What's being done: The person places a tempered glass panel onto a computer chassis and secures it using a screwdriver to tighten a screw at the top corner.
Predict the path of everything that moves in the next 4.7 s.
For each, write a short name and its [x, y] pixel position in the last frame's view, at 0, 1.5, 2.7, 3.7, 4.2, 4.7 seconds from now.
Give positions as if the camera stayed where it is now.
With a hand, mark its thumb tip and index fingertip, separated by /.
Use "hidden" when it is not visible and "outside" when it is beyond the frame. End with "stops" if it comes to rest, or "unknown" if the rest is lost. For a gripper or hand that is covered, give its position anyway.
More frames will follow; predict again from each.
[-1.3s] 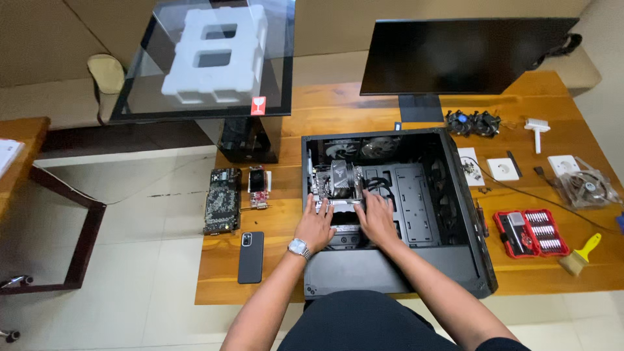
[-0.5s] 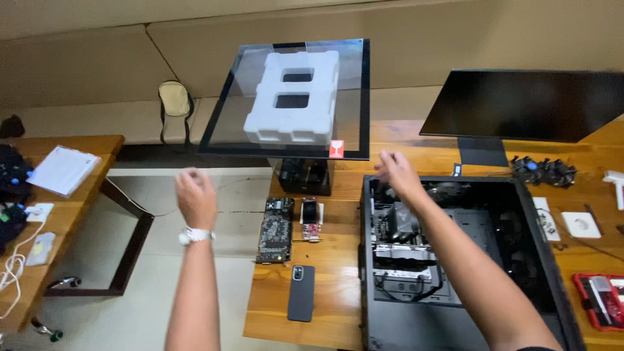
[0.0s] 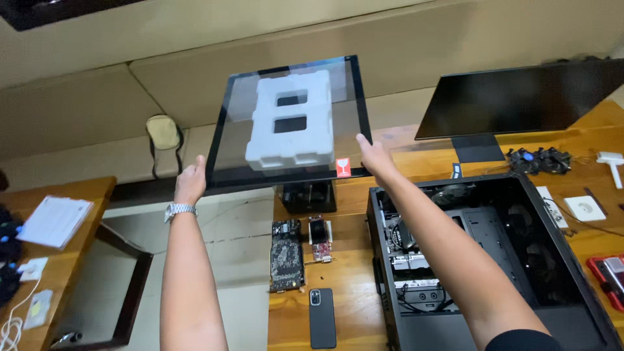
black-bordered tempered glass panel: [290, 117] [403, 163] [497, 264] [494, 261] [490, 263] [478, 261]
left hand: [204, 154]/[204, 171] [296, 239]/[287, 241] [411, 319]/[390, 318] outside/[390, 313] outside/[393, 321] outside/[389, 327]
right hand: [357, 134]/[365, 149] [543, 183]/[524, 197] [585, 297]/[586, 299] outside/[593, 290] outside/[588, 292] outside/[582, 296]

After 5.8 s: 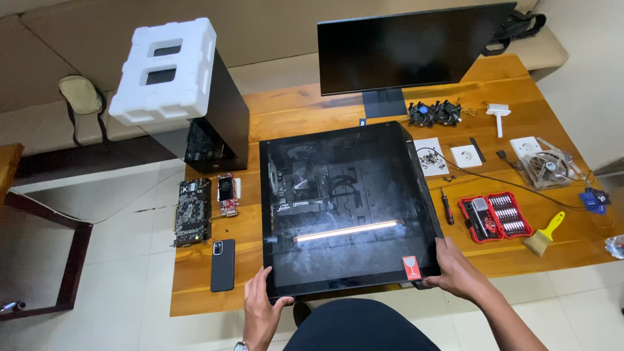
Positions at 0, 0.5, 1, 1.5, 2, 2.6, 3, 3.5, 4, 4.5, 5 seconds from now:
left hand: [292, 298]/[270, 268] [292, 299]/[267, 268] [291, 295]/[268, 266] [292, 297]/[268, 264] [285, 295]/[260, 273] [284, 293]/[260, 271] [281, 289]/[259, 268] [277, 291]/[259, 270] [270, 290]/[261, 271] [286, 305]/[263, 271] [284, 301]/[260, 277]
right hand: [422, 284]/[432, 253] [423, 286]/[433, 252] [421, 283]/[435, 241] [426, 284]/[436, 242] [434, 275]/[436, 244] [435, 270]/[436, 246] [437, 261]/[435, 246] [442, 257]/[438, 245] [452, 265]/[440, 248] [426, 291]/[436, 254] [428, 288]/[440, 257]

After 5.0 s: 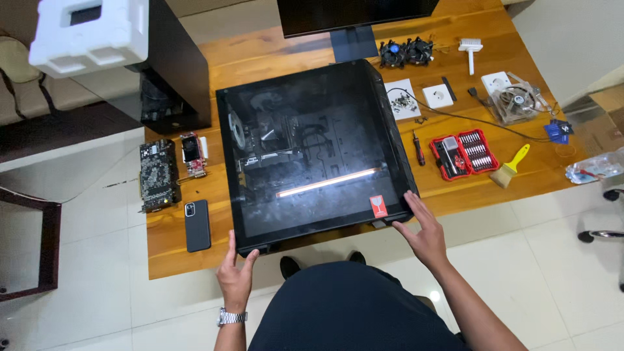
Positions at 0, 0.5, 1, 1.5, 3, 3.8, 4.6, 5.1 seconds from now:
black-bordered tempered glass panel: [307, 151] [310, 153] [309, 150] [312, 158] [304, 133] [304, 125] [300, 121] [296, 123]
left hand: [256, 252]/[229, 231] [253, 246]/[229, 229] [270, 249]/[229, 226] [266, 259]/[235, 232] [233, 219]/[228, 212] [232, 215]/[232, 209] [234, 215]/[229, 194] [238, 103]/[230, 87]
right hand: [394, 225]/[405, 194] [400, 222]/[402, 200] [386, 129]/[382, 119] [362, 65]/[359, 64] [361, 45]/[357, 47] [371, 69]/[367, 59] [382, 163]/[387, 145] [370, 200]/[368, 198]

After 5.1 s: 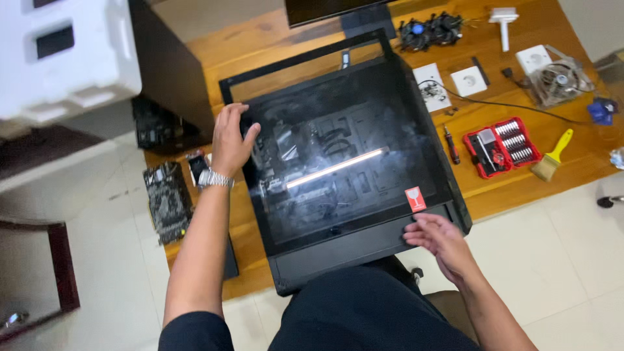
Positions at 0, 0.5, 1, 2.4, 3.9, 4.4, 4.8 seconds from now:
black-bordered tempered glass panel: [330, 142] [330, 146] [331, 151] [318, 105] [329, 164] [333, 160] [332, 159]
left hand: [258, 125]/[248, 107] [273, 67]/[277, 67] [264, 70]/[267, 70] outside/[183, 1] [277, 75]/[271, 81] [282, 73]/[277, 80] [295, 84]/[280, 74]
right hand: [421, 223]/[416, 218] [407, 220]/[400, 223] [402, 220]/[399, 225] [411, 228]/[404, 224] [404, 228]/[398, 236] [411, 227]/[404, 239] [413, 229]/[420, 256]

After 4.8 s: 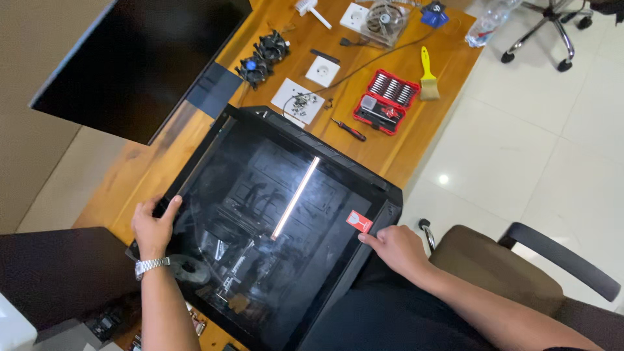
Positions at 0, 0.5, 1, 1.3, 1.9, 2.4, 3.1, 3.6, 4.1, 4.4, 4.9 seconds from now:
black-bordered tempered glass panel: [255, 234] [256, 238] [261, 246] [263, 247] [271, 249] [272, 252] [269, 245] [262, 239] [260, 239] [261, 221] [261, 221]
left hand: [179, 197]/[162, 197] [187, 203]/[163, 193] [189, 202]/[165, 196] [189, 203]/[166, 199] [190, 207]/[168, 206] [184, 203]/[168, 202] [162, 243]/[142, 240] [159, 229]/[148, 240] [208, 181]/[190, 187] [278, 165]/[258, 156] [285, 239]/[268, 237]
right hand: [362, 237]/[384, 254] [360, 275]/[347, 265] [364, 273]/[345, 270] [364, 275]/[348, 272] [367, 277]/[355, 276] [363, 271]/[360, 259] [378, 203]/[377, 203] [377, 126]/[375, 129] [331, 109]/[330, 108] [329, 106]/[328, 105] [335, 103]/[335, 102]

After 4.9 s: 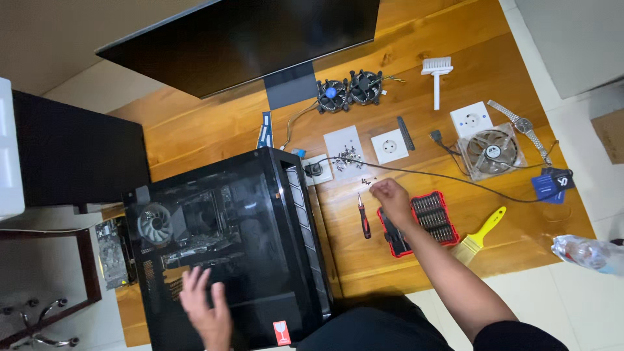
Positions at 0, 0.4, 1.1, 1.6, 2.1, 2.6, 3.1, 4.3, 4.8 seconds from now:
black-bordered tempered glass panel: [215, 252] [220, 253] [244, 246] [207, 266] [220, 254] [235, 255] [243, 251] [224, 249] [230, 249]
small black panel screw: [372, 186] [383, 190] hidden hidden [261, 186] [262, 149] [258, 149] [249, 149] [256, 142]
left hand: [216, 285]/[208, 272] [151, 328]/[144, 320] [168, 346]/[164, 324] outside/[160, 326] [166, 344]/[164, 317] [159, 337]/[173, 315] [168, 332]/[180, 312] [162, 323]/[145, 316] [161, 319]/[146, 313]
right hand: [371, 189]/[373, 188] [385, 191]/[382, 188] [346, 207]/[346, 202] [311, 202]/[313, 195] [261, 189]/[264, 178] [264, 150]/[262, 144] [259, 151]/[257, 146] [258, 151]/[256, 150] [269, 143]/[262, 145]

